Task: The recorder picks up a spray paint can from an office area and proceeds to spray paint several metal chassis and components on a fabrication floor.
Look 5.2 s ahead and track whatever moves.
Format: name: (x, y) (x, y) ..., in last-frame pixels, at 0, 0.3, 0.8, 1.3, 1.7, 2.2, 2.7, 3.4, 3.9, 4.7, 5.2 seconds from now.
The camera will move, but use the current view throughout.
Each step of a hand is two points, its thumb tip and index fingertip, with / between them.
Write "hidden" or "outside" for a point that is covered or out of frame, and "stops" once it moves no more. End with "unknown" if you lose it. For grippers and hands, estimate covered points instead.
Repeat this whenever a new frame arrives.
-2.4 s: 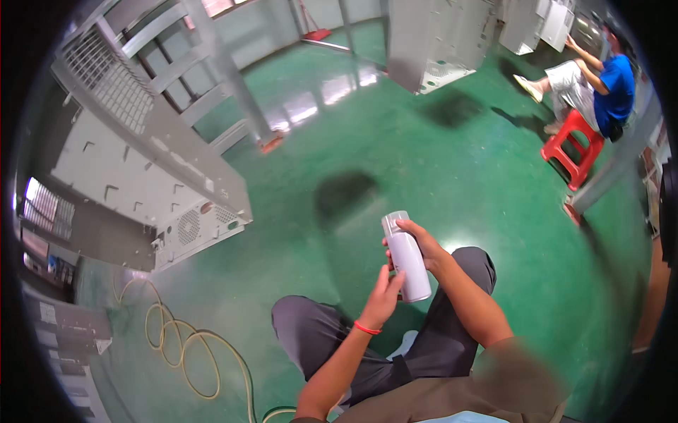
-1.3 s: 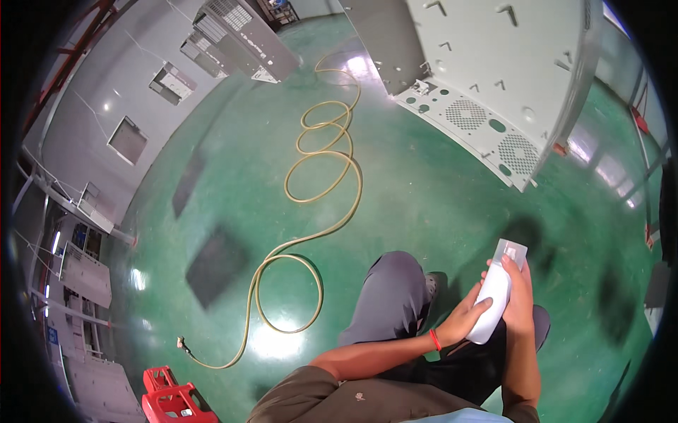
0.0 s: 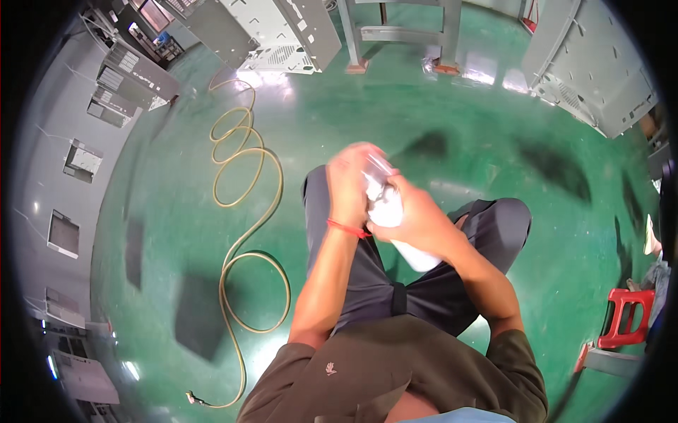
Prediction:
white spray paint can: (400, 224) (432, 242) (470, 232) (498, 231) (511, 220) (531, 222) (589, 172) (602, 233) (531, 152) (636, 116) (645, 120)
clear plastic cap: (374, 168) (278, 165) hidden hidden hidden hidden hidden hidden hidden hidden hidden
left hand: (350, 143)/(361, 145) (261, 156)/(270, 151) (322, 304)/(315, 301) (312, 294)/(302, 296) (435, 219)/(437, 211) (506, 240)/(511, 238) (487, 273)/(481, 269) (488, 282)/(485, 276) (492, 277)/(490, 271) (510, 280)/(506, 274) (542, 253)/(541, 245)
right hand: (379, 228)/(384, 187) (419, 235)/(415, 189) (495, 186)/(469, 179) (524, 191)/(494, 163) (534, 183)/(514, 161) (546, 202)/(559, 170) (586, 160)/(608, 143) (588, 228)/(617, 199) (513, 156)/(542, 126) unknown

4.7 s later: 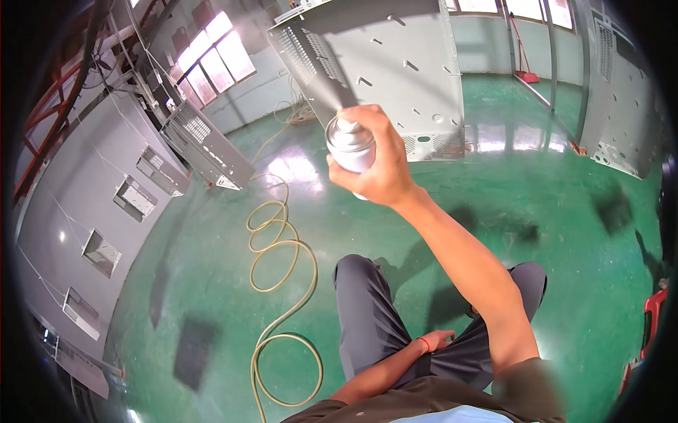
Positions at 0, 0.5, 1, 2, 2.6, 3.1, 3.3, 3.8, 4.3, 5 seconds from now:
white spray paint can: (352, 150) (373, 139) (441, 152) (449, 81) (487, 84) (615, 121) (631, 124) (636, 135) (620, 134) (624, 130)
gray metal chassis: (381, 76) (381, 76) (379, 64) (365, 68) (367, 63) (369, 78) stops
left hand: (455, 343)/(453, 338) (471, 311)/(470, 303) (418, 186)/(405, 154) (423, 178)/(407, 145) (423, 177)/(405, 145) (443, 236)/(437, 222) (453, 235)/(447, 227) (453, 235)/(448, 231) (464, 238)/(458, 234) (475, 243)/(469, 241)
right hand: (334, 158)/(347, 112) (360, 145)/(369, 94) (421, 154)/(441, 102) (434, 91)/(437, 54) (471, 99)/(482, 57) (603, 112)/(626, 100) (622, 112)/(641, 107) (628, 117)/(651, 121) (611, 123)/(633, 107) (612, 126)/(631, 98)

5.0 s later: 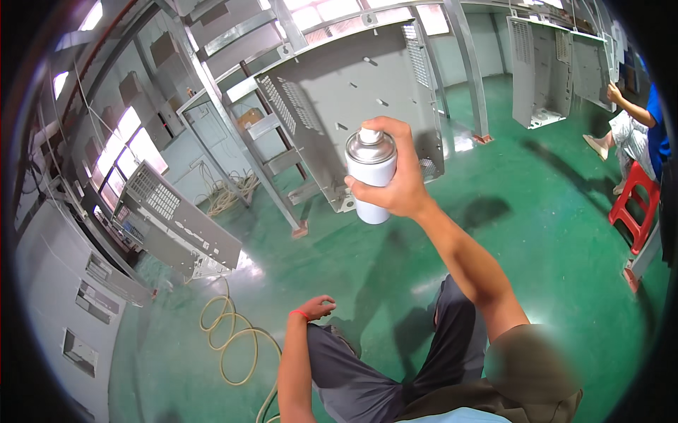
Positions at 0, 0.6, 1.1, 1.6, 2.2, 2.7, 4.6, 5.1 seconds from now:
white spray paint can: (371, 172) (423, 230) (480, 202) (460, 230) (500, 203) (497, 196) (571, 107) (577, 104)
left hand: (335, 306)/(334, 304) (344, 301)/(342, 299) (349, 295)/(347, 293) (356, 295)/(354, 293) (378, 290)/(375, 288) (396, 285)/(391, 283) (440, 266)/(432, 265) (456, 256)/(447, 255)
right hand: (352, 179)/(369, 124) (410, 228)/(414, 189) (495, 184)/(483, 179) (449, 228)/(451, 193) (513, 186)/(509, 185) (505, 181)/(504, 172) (563, 102)/(575, 88) (571, 95)/(584, 87)

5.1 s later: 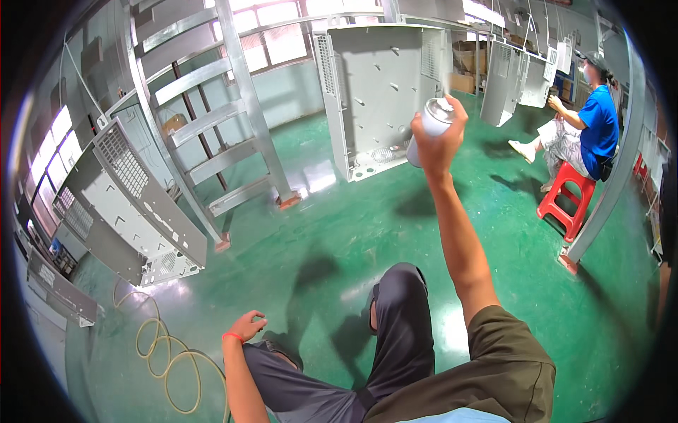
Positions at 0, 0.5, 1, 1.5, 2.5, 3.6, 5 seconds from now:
white spray paint can: (430, 129) (409, 151) (416, 144) (428, 147) (395, 217) (435, 199) (463, 190)
left hand: (265, 322)/(263, 318) (273, 317)/(270, 314) (282, 313)/(278, 310) (296, 307)/(291, 305) (286, 306)/(279, 300) (320, 301)/(313, 302) (350, 287)/(343, 288)
right hand: (420, 115)/(447, 98) (401, 137)/(427, 107) (418, 128)/(435, 96) (431, 132)/(440, 99) (379, 217)/(377, 185) (452, 186)/(444, 190) (470, 170)/(463, 169)

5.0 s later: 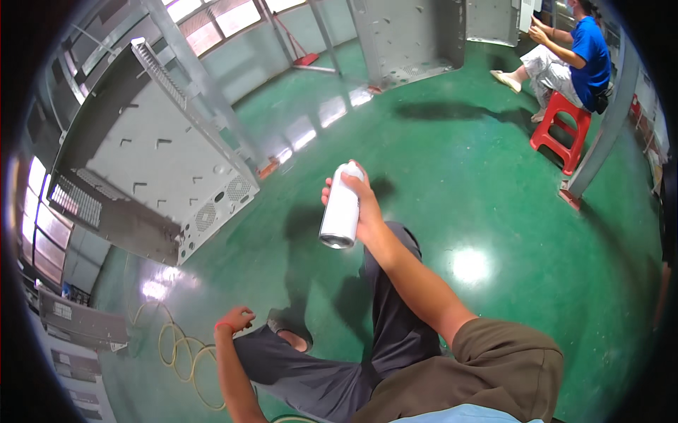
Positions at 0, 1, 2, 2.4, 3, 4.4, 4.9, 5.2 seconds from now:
white spray paint can: (342, 207) (365, 199) (454, 49) (450, 47) (430, 59) (407, 150) (424, 146) (428, 142)
left hand: (252, 318)/(250, 317) (268, 306)/(266, 306) unknown
right hand: (344, 176)/(349, 163) (352, 185)/(361, 157) (452, 30)/(484, 23) (443, 31)/(475, 20) (422, 47)/(443, 23) (400, 134)/(396, 119) (417, 127)/(416, 117) (422, 125)/(419, 116)

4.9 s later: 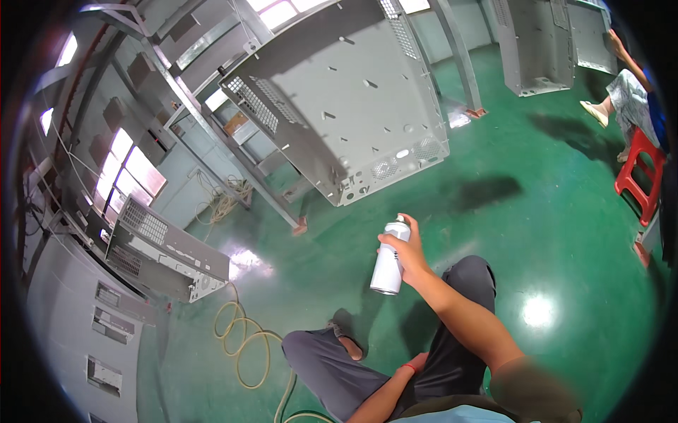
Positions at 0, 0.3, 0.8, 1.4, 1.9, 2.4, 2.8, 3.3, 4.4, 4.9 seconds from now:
white spray paint can: (391, 257) (400, 251) (410, 246) (435, 236) (452, 218) (453, 212) (470, 196) (481, 184) (506, 138) (517, 130)
left hand: (440, 360)/(442, 353) (452, 356)/(453, 350) (471, 340)/(471, 332) (469, 337)/(468, 332) (478, 336)/(477, 328) (492, 324)/(486, 320) (501, 313)/(497, 308) (513, 300)/(507, 299) (529, 280)/(526, 274) (543, 269)/(535, 267)
right hand: (383, 237)/(400, 215) (392, 233)/(408, 212) (397, 232)/(409, 207) (426, 210)/(437, 200) (444, 186)/(451, 178) (447, 180)/(455, 174) (461, 168)/(467, 162) (474, 153)/(475, 154) (501, 112)/(506, 106) (514, 104)/(513, 109)

